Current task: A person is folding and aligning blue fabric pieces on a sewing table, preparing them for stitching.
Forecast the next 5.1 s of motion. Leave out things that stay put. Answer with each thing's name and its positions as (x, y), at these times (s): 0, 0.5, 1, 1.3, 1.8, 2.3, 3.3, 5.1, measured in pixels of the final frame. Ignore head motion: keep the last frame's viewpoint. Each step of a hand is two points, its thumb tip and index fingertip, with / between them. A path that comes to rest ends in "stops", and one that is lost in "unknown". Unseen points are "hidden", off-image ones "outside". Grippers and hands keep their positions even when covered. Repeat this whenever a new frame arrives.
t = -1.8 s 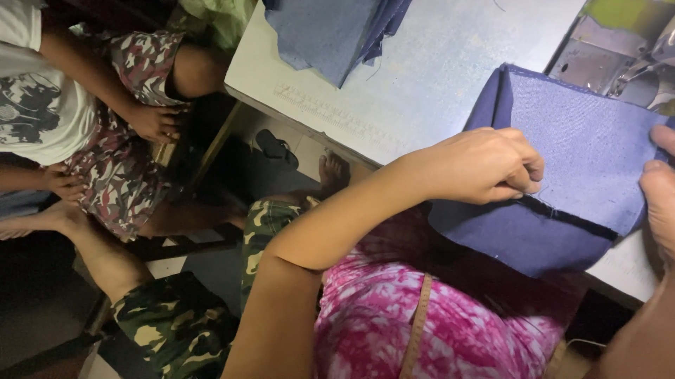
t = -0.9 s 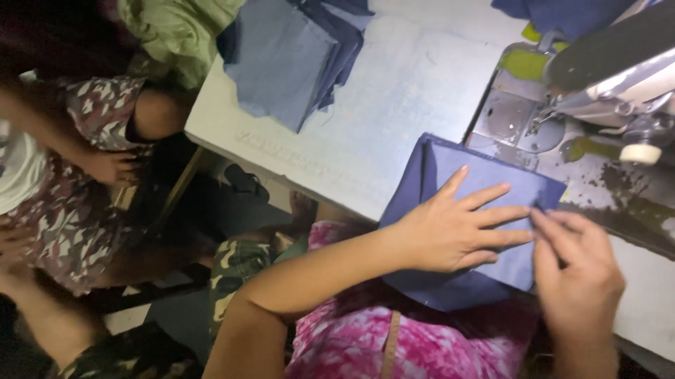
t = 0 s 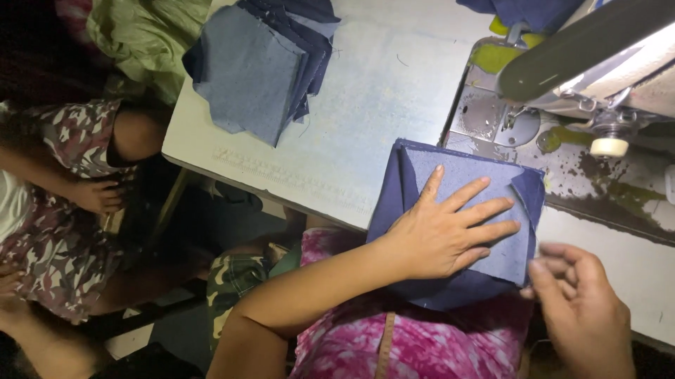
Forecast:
navy fabric piece with angled corners: (448, 288) (456, 295) (448, 285) (452, 282) (452, 281) (432, 280) (425, 275) (445, 278)
left hand: (489, 255)/(516, 225) (486, 251)/(515, 217) (482, 252)/(501, 218) (481, 251)/(498, 217) (463, 231)/(481, 199) (395, 174)/(384, 131) (391, 142)/(377, 122) (517, 232)/(537, 192)
right hand: (536, 268)/(549, 250) (517, 282)/(534, 268) (527, 188)/(567, 145) (541, 179)/(556, 167) (537, 194)/(538, 178) (520, 206)/(540, 183) (517, 204)/(538, 187) unknown

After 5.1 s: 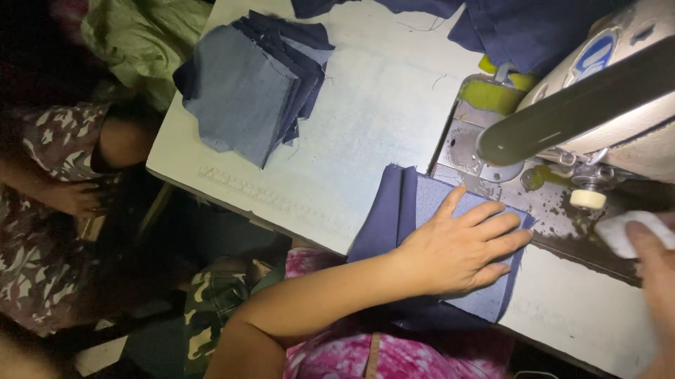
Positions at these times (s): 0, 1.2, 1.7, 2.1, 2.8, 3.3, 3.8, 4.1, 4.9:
light blue fabric piece with navy flap: (456, 237) (452, 238) (454, 238) (449, 236) (404, 259) (418, 234) (413, 197) (426, 197) (425, 196)
navy fabric piece with angled corners: (432, 314) (429, 316) (425, 320) (416, 315) (401, 289) stops
white tailor's chalk: hidden hidden hidden hidden (370, 169) (499, 234) (526, 291) (533, 290) (494, 297)
left hand: (506, 272)/(526, 233) (502, 271)/(506, 238) (404, 243)/(396, 191) (392, 245)/(383, 194) (389, 246)/(374, 196) (393, 228)/(381, 176) (407, 213)/(422, 215) (447, 249)/(480, 252) (439, 246)/(469, 248)

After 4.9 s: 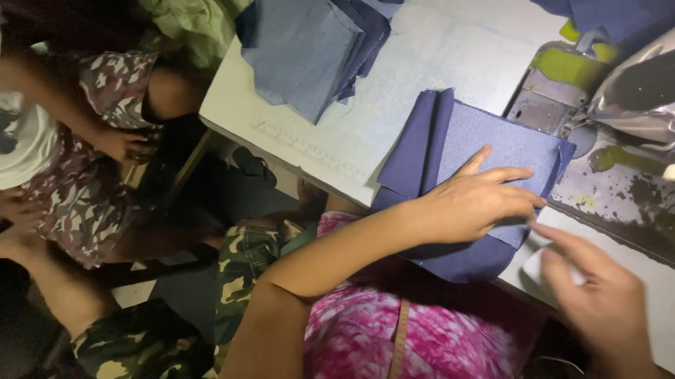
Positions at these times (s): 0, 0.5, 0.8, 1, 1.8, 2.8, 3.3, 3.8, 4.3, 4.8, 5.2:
light blue fabric piece with navy flap: (487, 163) (476, 170) (466, 171) (464, 172) (468, 174) (460, 108) (365, 99) (449, 201) (456, 195) (476, 169) (473, 169)
navy fabric piece with angled corners: (462, 256) (462, 256) (462, 256) (462, 256) (462, 256) (418, 153) (334, 46) (329, 50) stops
white tailor's chalk: (551, 268) hidden hidden hidden (614, 284) (612, 290) stops
left hand: (495, 215)/(529, 220) (360, 159)/(384, 174) (348, 163)/(369, 189) (347, 167)/(360, 188) (395, 179)/(398, 134) (341, 120)/(348, 91) (322, 75)/outside (436, 156)/(433, 144) (501, 223)/(519, 193) (515, 198)/(541, 168) (514, 197)/(540, 166)
right hand: (553, 258)/(540, 230) (535, 258)/(513, 242) (528, 264)/(522, 292) (528, 262)/(510, 270) (599, 274)/(610, 243) (500, 176)/(503, 164) (398, 97)/(386, 86) (518, 206)/(521, 197) (531, 211)/(533, 179) (583, 130)/(596, 119) (589, 149)/(593, 166)

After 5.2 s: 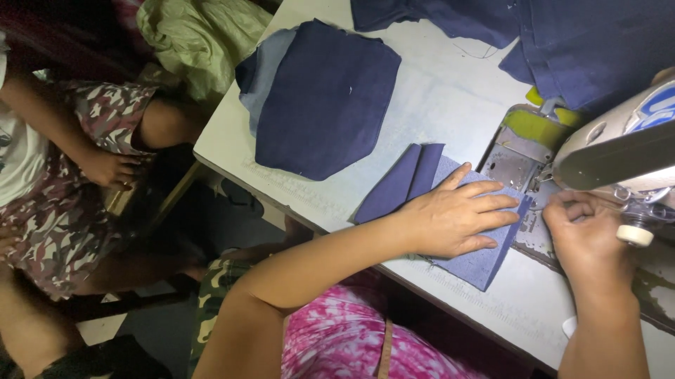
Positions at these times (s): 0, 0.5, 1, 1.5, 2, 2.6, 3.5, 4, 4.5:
light blue fabric piece with navy flap: (456, 213) (458, 200) (460, 200) (459, 204) (473, 218) (452, 202) stops
left hand: (493, 244)/(515, 216) (502, 238)/(527, 213) (506, 236)/(528, 210) (394, 184)/(389, 201) (475, 204)/(485, 190) (662, 243)/(664, 234) (524, 242)/(535, 221) (550, 192)/(527, 183) (517, 187)/(522, 181)
right hand: (558, 201)/(562, 217) (599, 210)/(599, 208) (574, 227)/(545, 208) (576, 237)/(550, 221) (499, 340)/(473, 329) (498, 338)/(472, 334) (497, 293)/(486, 281) (524, 287)/(517, 258) (564, 220)/(574, 211)

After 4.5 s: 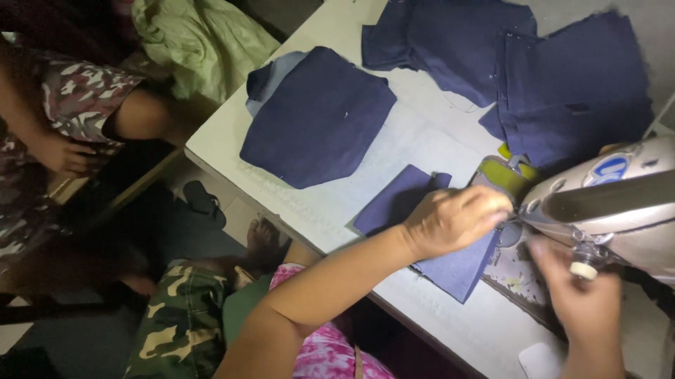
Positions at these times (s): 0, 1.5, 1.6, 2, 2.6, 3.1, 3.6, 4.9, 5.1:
small metal thread snips: hidden (524, 307) (514, 290) hidden hidden hidden hidden hidden hidden
left hand: (501, 217)/(507, 211) (491, 269)/(488, 273) (491, 270)/(480, 282) (492, 239)/(488, 244) (502, 216)/(503, 219) (492, 211)/(497, 215) (503, 213)/(502, 219) (500, 213)/(500, 222) (498, 209)/(501, 223)
right hand: (532, 250)/(540, 243) (510, 308)/(518, 315) (497, 290)/(508, 297) (576, 303)/(578, 305) (586, 273)/(603, 261) (561, 225)/(583, 213) (551, 223)/(583, 218) (550, 225)/(573, 218) (555, 221)/(573, 218)

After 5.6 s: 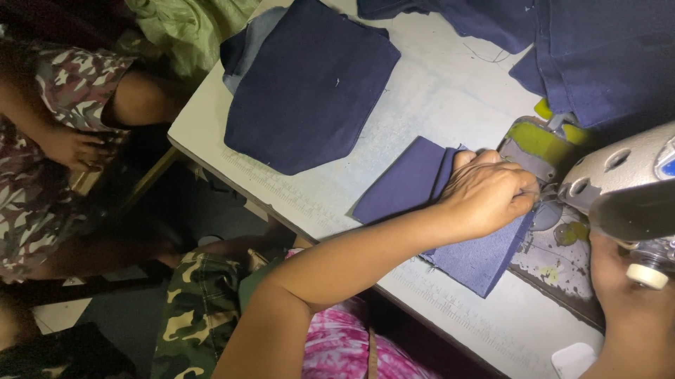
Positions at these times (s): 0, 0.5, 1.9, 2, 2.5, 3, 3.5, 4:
left hand: (529, 195)/(528, 207) (537, 194)/(529, 207) (535, 196)/(531, 206) (535, 196)/(531, 207) (524, 172)/(524, 177) (526, 202)/(523, 202) (535, 210)/(528, 213) (541, 224)/(540, 211)
right hand: (589, 211)/(642, 205) (556, 213)/(579, 219) (543, 212)/(560, 253) (548, 209)/(559, 202) (587, 215)/(588, 224) (565, 218)/(587, 205) (545, 232)/(539, 222) (548, 220)/(543, 221)

